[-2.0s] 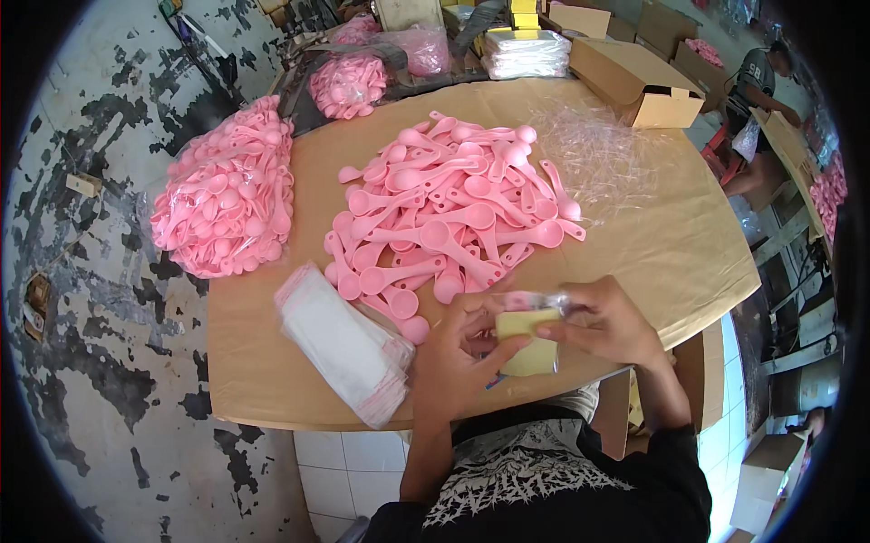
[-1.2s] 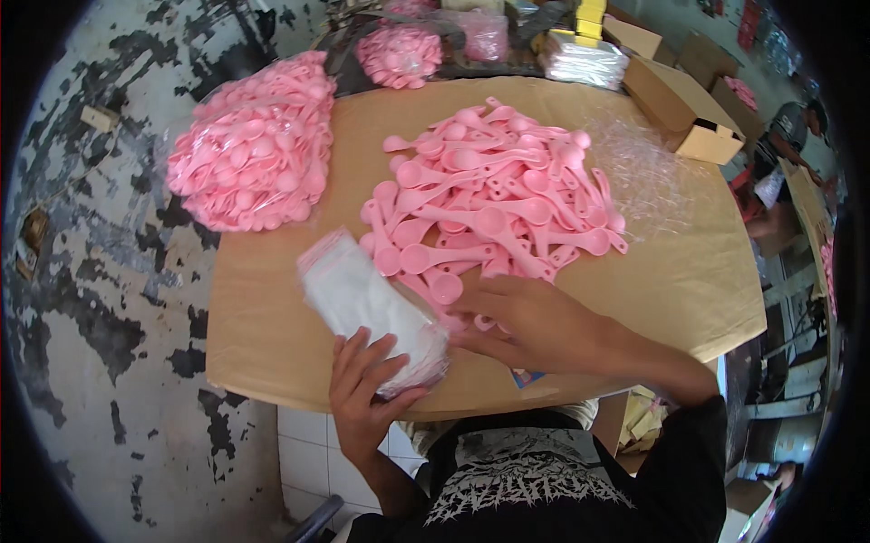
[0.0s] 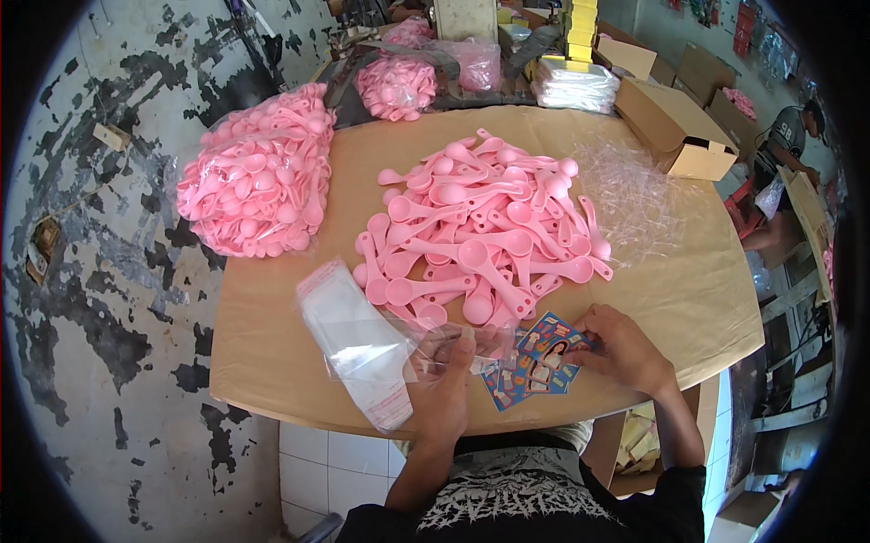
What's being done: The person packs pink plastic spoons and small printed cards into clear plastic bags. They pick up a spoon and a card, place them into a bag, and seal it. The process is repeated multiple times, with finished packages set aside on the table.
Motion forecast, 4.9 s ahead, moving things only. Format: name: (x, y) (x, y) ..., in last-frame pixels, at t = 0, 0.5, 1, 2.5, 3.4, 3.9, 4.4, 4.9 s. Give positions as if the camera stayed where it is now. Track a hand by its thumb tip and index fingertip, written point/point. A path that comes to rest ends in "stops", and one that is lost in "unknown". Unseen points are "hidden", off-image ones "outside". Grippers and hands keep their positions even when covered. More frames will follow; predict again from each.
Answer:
clear plastic bag: (421, 357) (430, 340) (467, 344) (468, 345) (576, 289) (534, 346) (521, 356) (539, 357)
blue printed card with yellow back: (551, 349) (533, 326) (490, 349) (429, 348) (563, 298) (533, 377) (521, 379) (533, 385)
pink plastic spoon: hidden hidden hidden (611, 317) (563, 300) (525, 341) (511, 351) hidden
left hand: (462, 336)/(469, 325) (469, 325)/(476, 305) (530, 355)/(521, 317) (469, 353)/(444, 312) (568, 355)/(467, 275) (527, 363)/(536, 331) (484, 311)/(498, 292) (517, 334)/(519, 296)
right hand: (571, 358)/(574, 331) (551, 336)/(548, 326) (525, 365)/(519, 347) (621, 315)/(606, 305) (612, 255)/(623, 234) (545, 284)/(540, 264) (530, 313)/(520, 289) (554, 304)/(563, 289)

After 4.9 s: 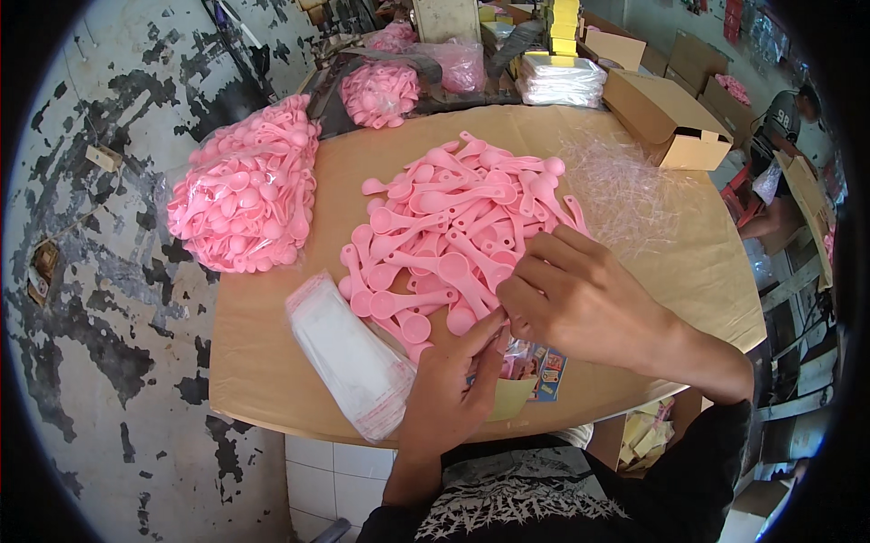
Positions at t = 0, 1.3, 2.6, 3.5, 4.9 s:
clear plastic bag: (514, 369) (497, 352) (510, 368) hidden hidden
blue printed card with yellow back: (511, 396) (499, 372) (510, 378) hidden hidden
clear plastic bag: (349, 357) (349, 357) (349, 357) (349, 357) (458, 422)
left hand: (493, 346)/(494, 306) (462, 329)/(473, 312) (499, 364)/(495, 351) (359, 421)/(343, 400) (435, 410)/(455, 374)
right hand: (528, 314)/(536, 299) (506, 333)/(494, 311) (561, 337)/(542, 344) (692, 381)/(696, 363) (479, 409)/(453, 384)

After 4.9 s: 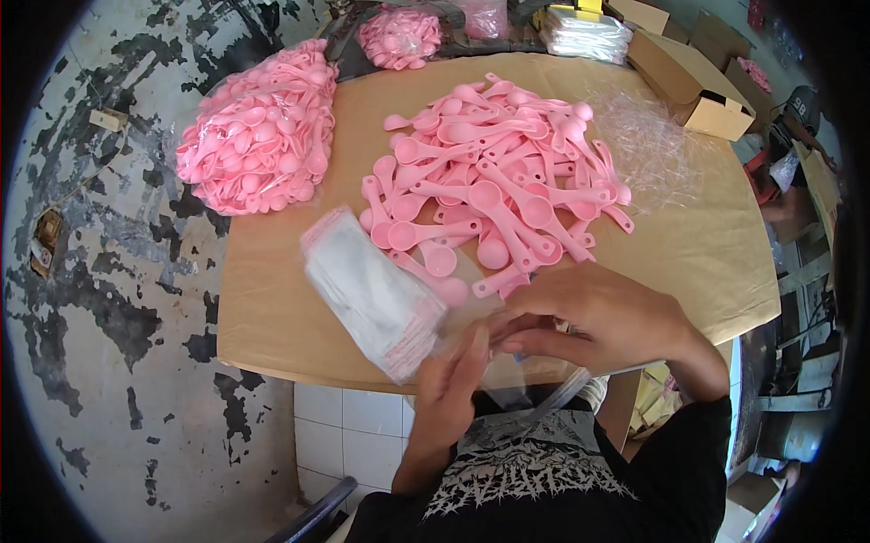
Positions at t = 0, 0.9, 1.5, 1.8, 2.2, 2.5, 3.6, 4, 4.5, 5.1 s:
clear plastic bag: (500, 356) (470, 290) (484, 286) (484, 278) (522, 288) (517, 299) (482, 307) (538, 309) (575, 262) (563, 301)
blue printed card with yellow back: hidden (604, 306) (645, 291) (591, 269) (546, 291) (511, 300) (435, 317) (482, 310) (559, 286) (555, 335)
pink plastic spoon: hidden hidden hidden hidden hidden hidden (610, 242) (563, 315) (564, 274) (549, 301)
left hand: (473, 344)/(492, 308) (493, 296)/(485, 272) (502, 292)/(500, 272) (499, 285)/(494, 265) (515, 289)/(510, 265) (534, 303)/(524, 271) (503, 327)/(476, 266) (540, 330)/(516, 254) (574, 307)/(552, 252) (526, 263)/(537, 243)
right hand: (521, 343)/(494, 314) (630, 320)/(618, 286) (653, 292)/(644, 265) (612, 285)/(602, 271) (572, 304)/(556, 287) (558, 303)/(541, 276) (624, 257)/(619, 240) (595, 332)/(587, 303) (588, 233)/(589, 215) (575, 257)/(571, 232)

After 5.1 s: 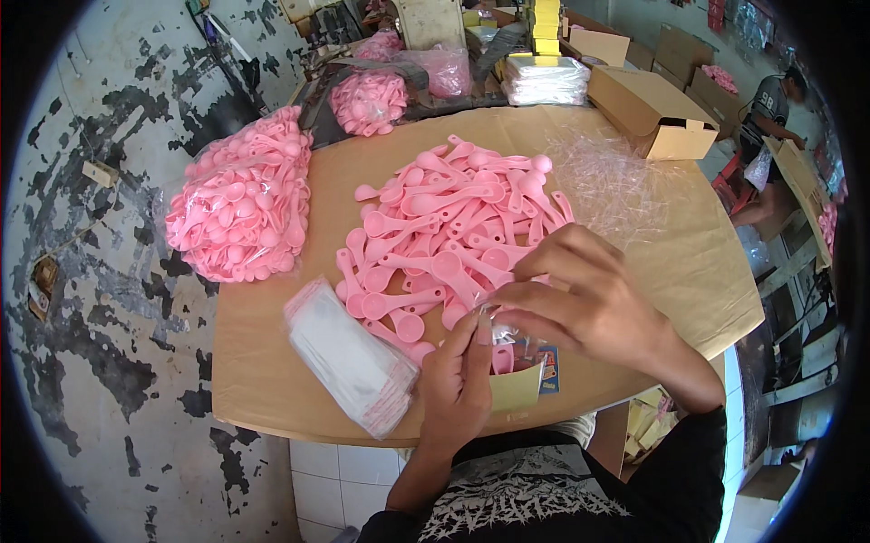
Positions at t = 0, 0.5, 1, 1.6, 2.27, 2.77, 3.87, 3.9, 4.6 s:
clear plastic bag: (514, 360) (521, 365) (524, 364) (501, 384) (488, 350) (494, 349) (525, 364) (525, 366) (526, 385)
blue printed card with yellow back: (514, 388) hidden hidden (503, 411) (493, 374) (497, 376) (521, 374) (521, 377) (525, 399)
pink plastic spoon: (503, 360) hidden hidden (492, 381) (482, 346) (487, 346) (509, 346) (510, 348) (514, 356)
clear adhesive backing strip: hidden hidden hidden (637, 317) (601, 240) hidden hidden hidden hidden
left hand: (481, 327)/(491, 306) (504, 353)/(512, 330) (509, 359)/(518, 337) (474, 344)/(499, 318) (462, 327)/(479, 313) (470, 328)/(490, 312) (489, 349)/(504, 321) (488, 351)/(504, 324) (491, 355)/(499, 359)
right hand: (525, 318)/(517, 297) (541, 326)/(538, 317) (541, 338)/(541, 319) (637, 293)/(652, 279) (618, 230)/(610, 218) (621, 247)/(619, 235) (556, 331)/(535, 328) (558, 334)/(537, 332) (566, 351)/(552, 354)

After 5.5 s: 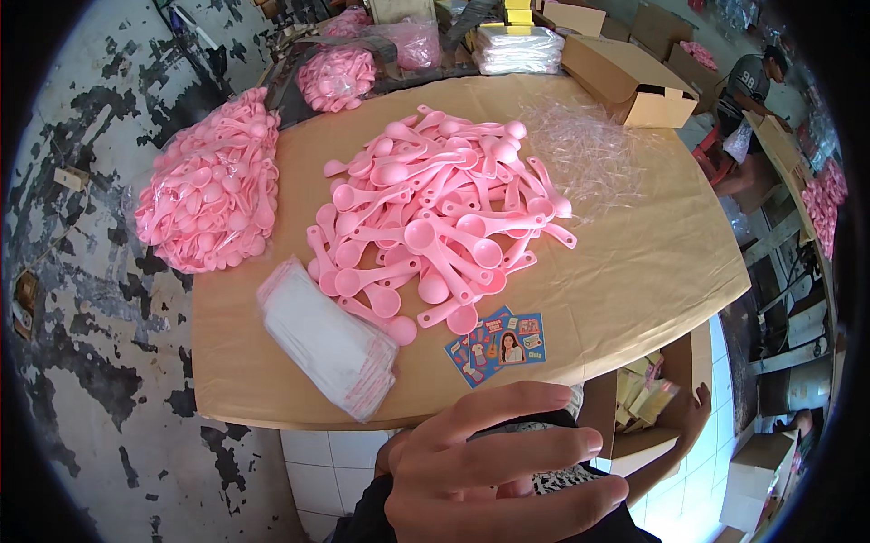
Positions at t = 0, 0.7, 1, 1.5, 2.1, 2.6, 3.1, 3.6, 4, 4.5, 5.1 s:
clear plastic bag: (328, 338) (328, 338) (328, 338) (369, 359) (364, 324) (379, 310) (377, 314) (419, 327) (455, 311) (446, 327) (425, 317)
blue printed card with yellow back: (513, 341) (513, 341) (513, 341) (513, 341) (533, 292) (498, 285) (511, 287) (485, 308) (468, 317) (399, 350) (390, 345)
left hand: (556, 507)/(592, 472) (366, 382)/(360, 363) (355, 372)/(344, 352) (373, 368)/(364, 327) (421, 308)/(415, 288) (442, 294)/(435, 274) (430, 298)/(430, 275) (458, 304)/(454, 284) (488, 315)/(468, 261) (460, 352)/(432, 298) (435, 338)/(394, 291)
right hand: (694, 380)/(693, 373) (363, 327)/(367, 298) (360, 321)/(368, 302) (395, 342)/(390, 332) (541, 322)/(530, 294) (507, 312)/(503, 279) (511, 321)/(492, 290) (509, 321)/(500, 309) (506, 324)/(497, 312) (514, 283)/(511, 267) (573, 268)/(572, 246)

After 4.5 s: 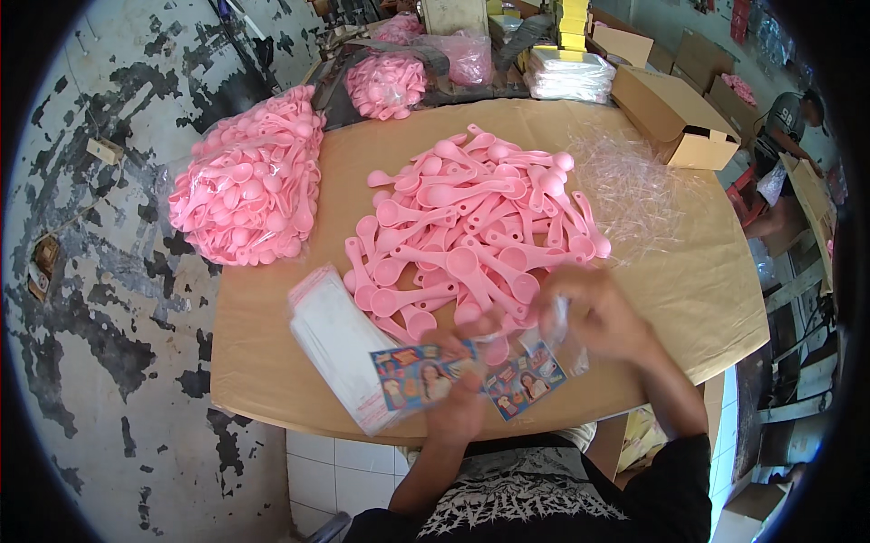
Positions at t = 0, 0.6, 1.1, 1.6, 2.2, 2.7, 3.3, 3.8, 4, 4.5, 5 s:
clear plastic bag: (476, 364) (458, 353) (517, 350) (548, 347) (506, 339) (520, 357) (507, 369) (499, 349) (505, 352) (507, 345) (504, 355)
blue printed card with yellow back: (424, 376) (414, 372) (476, 346) (544, 369) (507, 384) (508, 390) (510, 399) (502, 380) (504, 380) (506, 383) (502, 389)
pink plastic spoon: hidden (596, 305) (540, 356) (544, 355) (525, 339) (533, 360) (528, 368) (509, 343) (511, 342) (512, 340) (506, 351)
clear adhesive backing strip: hidden hidden hidden hidden hidden hidden (632, 297) (637, 202) hidden hidden hidden
left hand: (486, 390)/(466, 334) (463, 372)/(428, 323) (457, 349)/(486, 288) (578, 382)/(533, 301) (487, 330)/(497, 300) (511, 348)/(498, 298) (481, 342)/(481, 297) (469, 335)/(487, 313) (470, 332)/(488, 311) (471, 328)/(490, 303) (481, 332)/(493, 301)
right hand: (546, 323)/(545, 307) (606, 316)/(608, 294) (570, 379)/(576, 339) (570, 316)/(579, 317) (538, 304)/(530, 287) (535, 317)/(529, 290) (644, 270)/(653, 259) (657, 211)/(642, 183) (672, 198)/(669, 187) (541, 333)/(525, 313) (531, 350)/(524, 338)

